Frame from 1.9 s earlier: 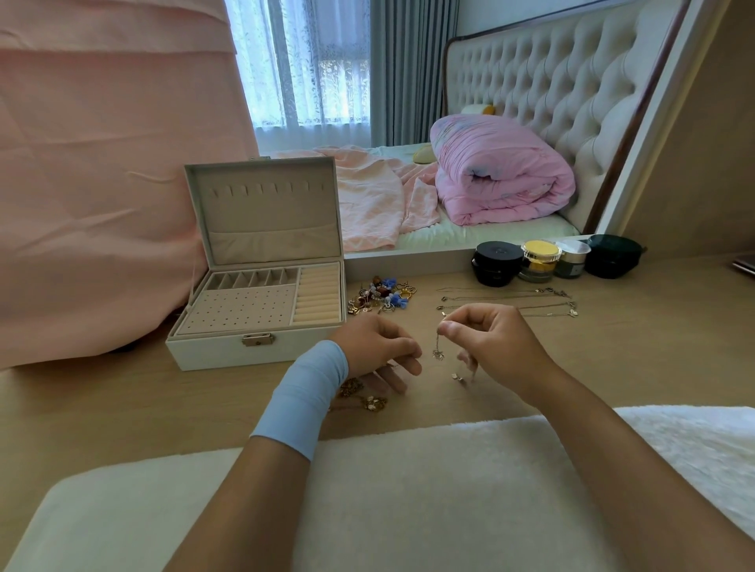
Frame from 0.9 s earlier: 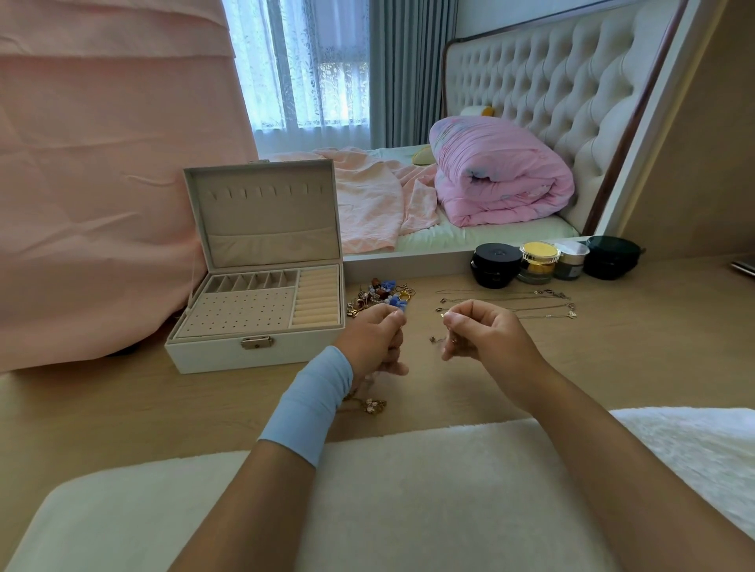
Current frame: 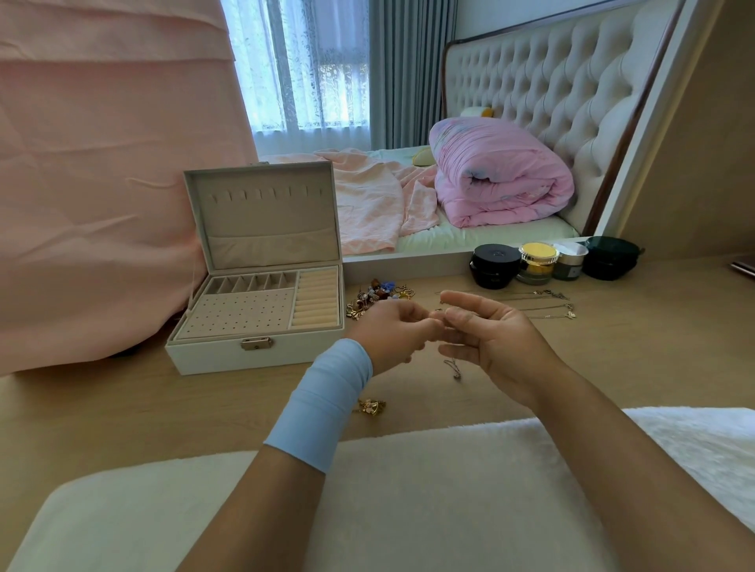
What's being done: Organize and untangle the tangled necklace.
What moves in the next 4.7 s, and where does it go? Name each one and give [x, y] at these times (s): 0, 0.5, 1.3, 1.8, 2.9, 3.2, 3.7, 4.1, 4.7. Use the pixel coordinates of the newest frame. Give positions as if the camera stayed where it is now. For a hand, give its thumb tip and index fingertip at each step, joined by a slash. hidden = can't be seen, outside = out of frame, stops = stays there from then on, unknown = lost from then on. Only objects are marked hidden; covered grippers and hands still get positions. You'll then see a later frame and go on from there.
thin necklace with small silver pendant: [449, 354] [441, 358] [455, 331] [487, 320] [533, 327] [523, 329] stops
left hand: [440, 321]/[439, 323] [441, 330]/[449, 342] [453, 268]/[460, 283] [406, 295]/[409, 306] [497, 355]/[469, 319] [476, 348]/[464, 306] [358, 383]/[363, 380] [354, 391]/[345, 366] [358, 360]/[358, 357]
right hand: [451, 315]/[439, 300] [470, 335]/[443, 295] [431, 345]/[421, 318] [537, 324]/[523, 328] [546, 349]/[565, 314] [530, 340]/[539, 300] [403, 390]/[362, 361] [411, 355]/[390, 337] [404, 350]/[401, 352]

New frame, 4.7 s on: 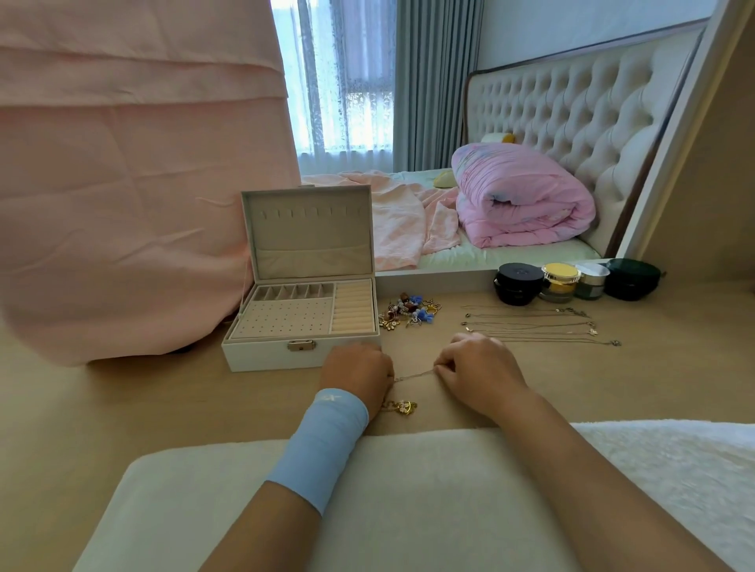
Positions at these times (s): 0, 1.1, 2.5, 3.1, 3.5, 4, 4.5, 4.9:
thin necklace with flower pendant: [410, 376] [414, 354] [407, 371] [405, 361] [430, 370] [439, 370] [436, 369] [435, 330]
left hand: [392, 364]/[391, 362] [391, 345]/[396, 361] [395, 366]/[402, 371] [387, 342]/[392, 355] [409, 362]/[418, 353] [424, 357]/[426, 354] [399, 336]/[407, 344] [396, 331]/[405, 327]
right hand: [434, 356]/[431, 359] [446, 326]/[456, 350] [416, 364]/[417, 373] [418, 353]/[416, 361] [429, 335]/[426, 354] [425, 338]/[428, 362] [447, 313]/[464, 352] [476, 308]/[438, 309]

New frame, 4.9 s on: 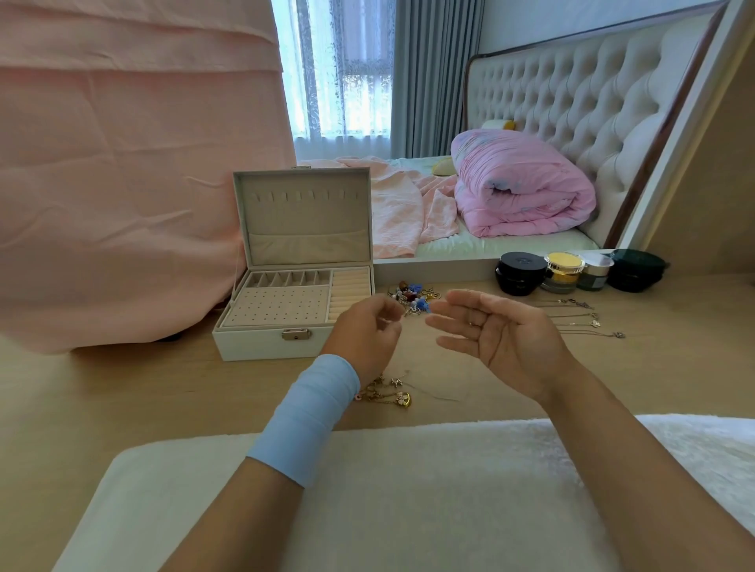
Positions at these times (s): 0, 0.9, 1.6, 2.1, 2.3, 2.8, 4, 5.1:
thin necklace with flower pendant: [436, 321] [409, 365] [468, 337] [522, 364] [529, 364] [573, 348] [565, 350] [565, 350]
left hand: [395, 321]/[405, 317] [423, 298]/[430, 298] [397, 321]/[400, 325] [447, 354]/[441, 349] [479, 363]/[466, 337] [542, 375]/[513, 336] [376, 372]/[383, 366] [366, 328]/[366, 341]
right hand: [481, 298]/[440, 299] [409, 348]/[393, 323] [530, 339]/[516, 341] [577, 353]/[571, 355] [558, 366]/[553, 334] [581, 357]/[601, 330] [402, 371]/[396, 366] [434, 310]/[429, 313]

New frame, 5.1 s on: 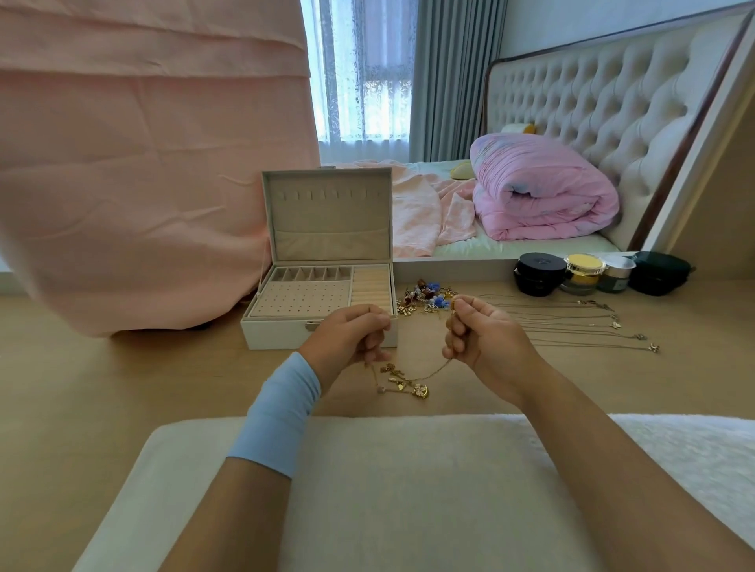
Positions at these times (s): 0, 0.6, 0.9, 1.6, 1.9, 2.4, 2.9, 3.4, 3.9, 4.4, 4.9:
gold necklace with gold pendant: [419, 380] [417, 377] [411, 381] [406, 378] [408, 374] [417, 363] [419, 364] [452, 384] [462, 384] [445, 374] [447, 359]
gold chain with colored charms: [389, 380] [395, 377] [383, 394] [394, 392] [395, 382] [397, 366] [365, 373] [366, 393] [317, 383] stops
left hand: [387, 320]/[387, 332] [364, 327]/[362, 334] [353, 335]/[353, 344] [402, 371]/[402, 369] [401, 382]/[403, 380] [386, 369]/[393, 379] [369, 333]/[353, 351] [327, 365]/[333, 371] [444, 396]/[444, 395] [433, 362]/[433, 364] [399, 359]/[403, 359]
right hand: [453, 305]/[449, 307] [428, 352]/[425, 339] [433, 341]/[427, 344] [403, 373]/[410, 373] [412, 371]/[409, 371] [438, 321]/[427, 327] [454, 327]/[451, 320] [486, 287]/[481, 276] [454, 300]/[443, 295] [439, 356]/[435, 365] [437, 330]/[433, 347]

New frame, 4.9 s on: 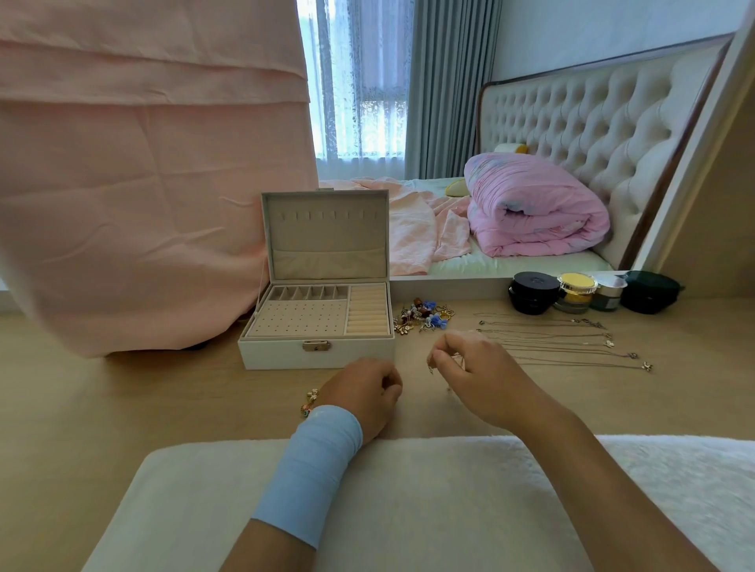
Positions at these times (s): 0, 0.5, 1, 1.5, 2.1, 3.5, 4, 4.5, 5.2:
gold necklace with gold pendant: [444, 380] [435, 385] [414, 381] [428, 378] [406, 388] [487, 388] [554, 378] [545, 375] [583, 376]
gold chain with colored charms: [310, 403] [310, 403] [310, 403] [310, 403] [310, 403] [310, 403] [310, 403] [310, 403] [343, 408]
left hand: [396, 379]/[400, 379] [430, 372]/[432, 358] [389, 326]/[403, 344] [395, 338]/[393, 353] [444, 298]/[450, 315] [493, 410]/[466, 372] [560, 406]/[536, 369] [540, 401]/[524, 355] [330, 390]/[339, 386]
right hand: [434, 351]/[430, 368] [422, 354]/[423, 366] [436, 329]/[433, 364] [440, 345]/[436, 354] [418, 352]/[398, 348] [539, 422]/[542, 376] [605, 396]/[627, 367] [604, 394]/[620, 353] [374, 397]/[360, 394]

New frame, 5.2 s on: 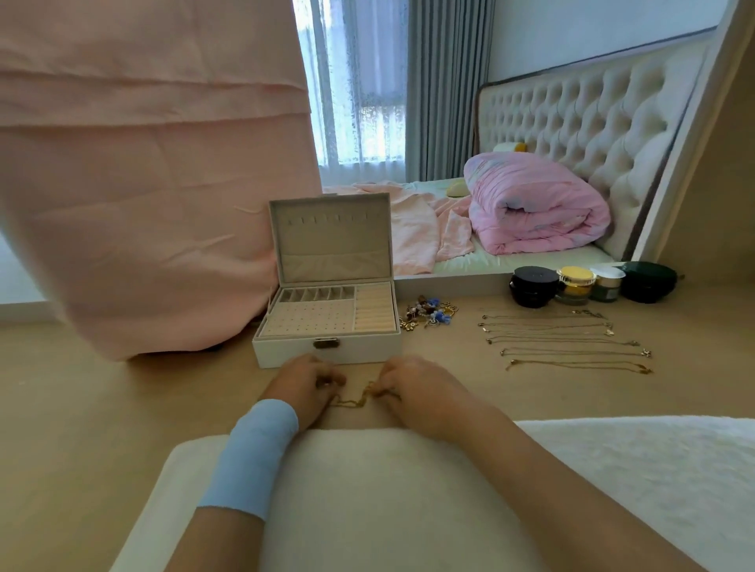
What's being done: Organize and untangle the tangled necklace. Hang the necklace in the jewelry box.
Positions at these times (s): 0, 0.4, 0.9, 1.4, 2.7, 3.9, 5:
gold chain with colored charms: [352, 400] [373, 391] [390, 374] [357, 410] [411, 399] [429, 362] [396, 394]
left hand: [339, 385]/[347, 381] [364, 372]/[367, 367] [405, 380]/[404, 358] [359, 340]/[367, 351] [397, 375]/[412, 385] [343, 345]/[350, 357] [347, 355]/[340, 317]
right hand: [380, 389]/[367, 387] [391, 384]/[390, 383] [403, 366]/[402, 377] [385, 348]/[373, 360] [405, 341]/[403, 347] [495, 367]/[482, 374] [414, 366]/[382, 320]

